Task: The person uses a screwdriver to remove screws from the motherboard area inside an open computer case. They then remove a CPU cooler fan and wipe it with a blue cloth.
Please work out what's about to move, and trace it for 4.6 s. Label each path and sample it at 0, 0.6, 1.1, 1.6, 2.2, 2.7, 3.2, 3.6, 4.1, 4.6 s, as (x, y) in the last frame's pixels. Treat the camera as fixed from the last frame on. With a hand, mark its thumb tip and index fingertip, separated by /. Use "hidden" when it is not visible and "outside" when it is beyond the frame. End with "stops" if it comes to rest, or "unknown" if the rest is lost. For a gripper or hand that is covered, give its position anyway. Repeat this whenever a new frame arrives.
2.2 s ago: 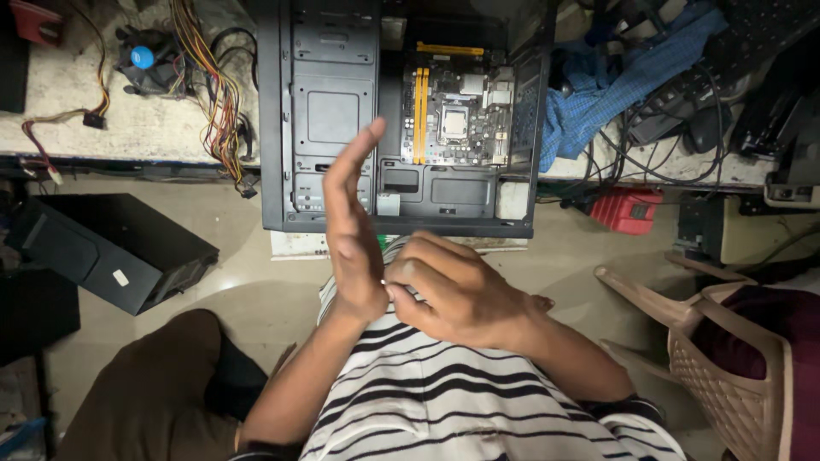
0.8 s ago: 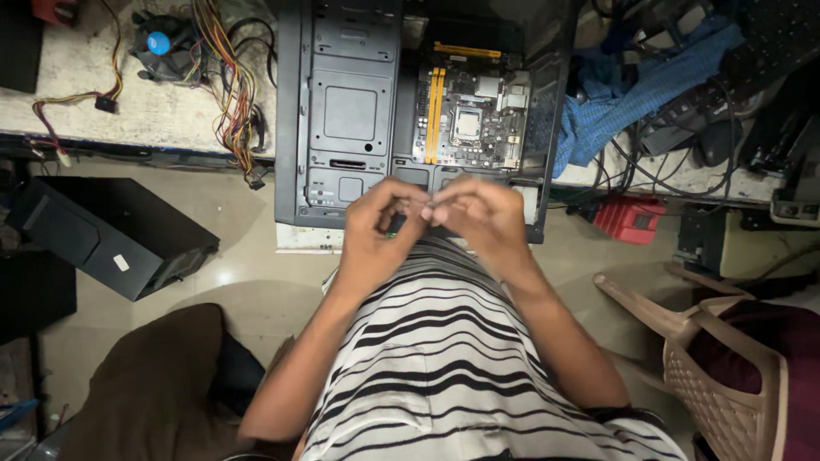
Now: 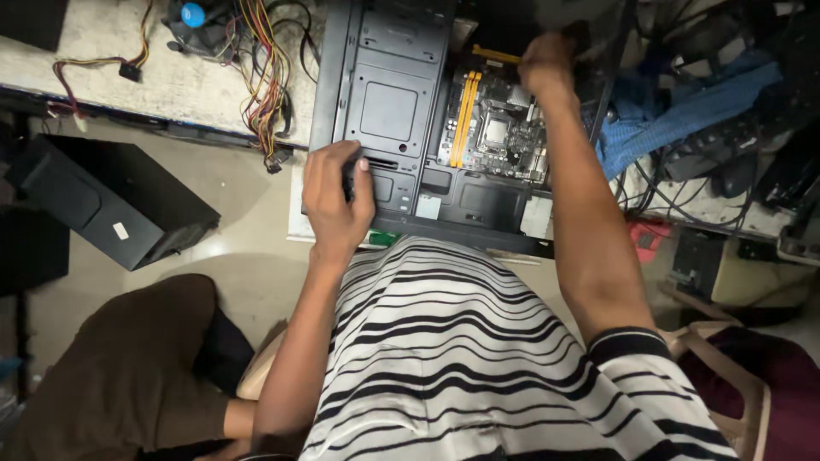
left hand: (359, 164)/(354, 150) (359, 162)/(353, 148) (361, 162)/(354, 148) (363, 166)/(355, 150) (369, 168)/(363, 151) (372, 167)/(365, 148) (375, 166)/(369, 147) (378, 167)/(372, 148) (378, 167)/(373, 147) (363, 156)/(358, 140)
right hand: (522, 65)/(525, 66) (517, 75)/(527, 66) (517, 74)/(531, 72) (522, 76)/(533, 75) (513, 78)/(527, 82) (511, 76)/(522, 63) (580, 133)/(579, 132) stops

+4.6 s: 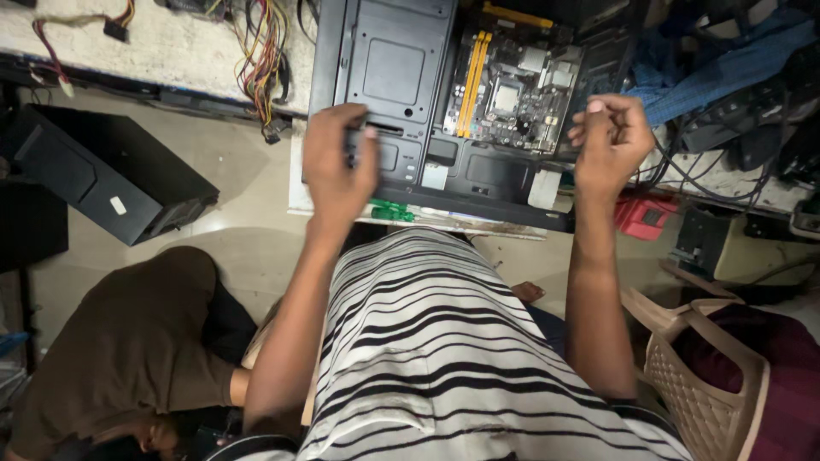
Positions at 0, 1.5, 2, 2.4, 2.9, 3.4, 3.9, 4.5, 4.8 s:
CPU cooler fan with round heatsink: (195, 5) outside outside outside (68, 26) (242, 117) (358, 206) (479, 265) (509, 295)
left hand: (359, 125)/(354, 108) (222, 4)/outside outside outside (126, 49)/outside (164, 176)/(258, 81) (284, 227)/(381, 164) (432, 293)/(446, 191) (485, 319)/(421, 216)
right hand: (595, 100)/(595, 102) (601, 105)/(599, 105) (600, 102)/(598, 102) (599, 101)/(596, 104) (596, 95)/(594, 97) (514, 242)/(513, 247) (465, 238)/(463, 232) (448, 359)/(484, 333) (462, 359)/(506, 341)

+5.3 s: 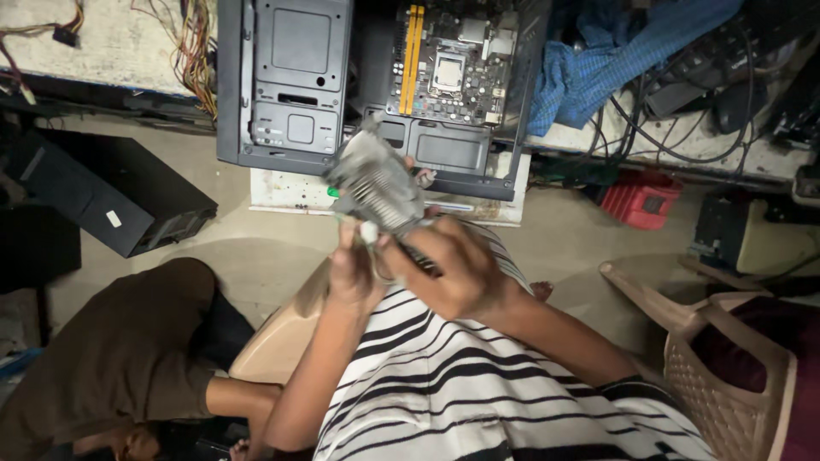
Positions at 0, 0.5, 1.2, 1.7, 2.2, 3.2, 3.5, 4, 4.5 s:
CPU cooler fan with round heatsink: (378, 183) (381, 208) (387, 200) (388, 201) (430, 210) (472, 199) stops
blue checked cloth: (609, 61) (609, 61) (609, 61) (641, 126) (630, 199) (567, 165) (566, 173) (566, 198) (603, 209)
left hand: (348, 248)/(372, 156) (333, 226)/(392, 173) (344, 218)/(402, 168) (340, 218)/(404, 165) (363, 217)/(461, 164) (443, 232)/(474, 152) (434, 220)/(472, 141) (410, 206)/(482, 150) (419, 203)/(470, 138)
right hand: (397, 256)/(386, 243) (614, 86)/(630, 75) (547, 126)/(585, 92) (676, 141)/(710, 117) (633, 181)/(657, 169) (527, 194)/(515, 184) (516, 209)/(506, 203) (573, 246)/(558, 232) (605, 227)/(617, 219)

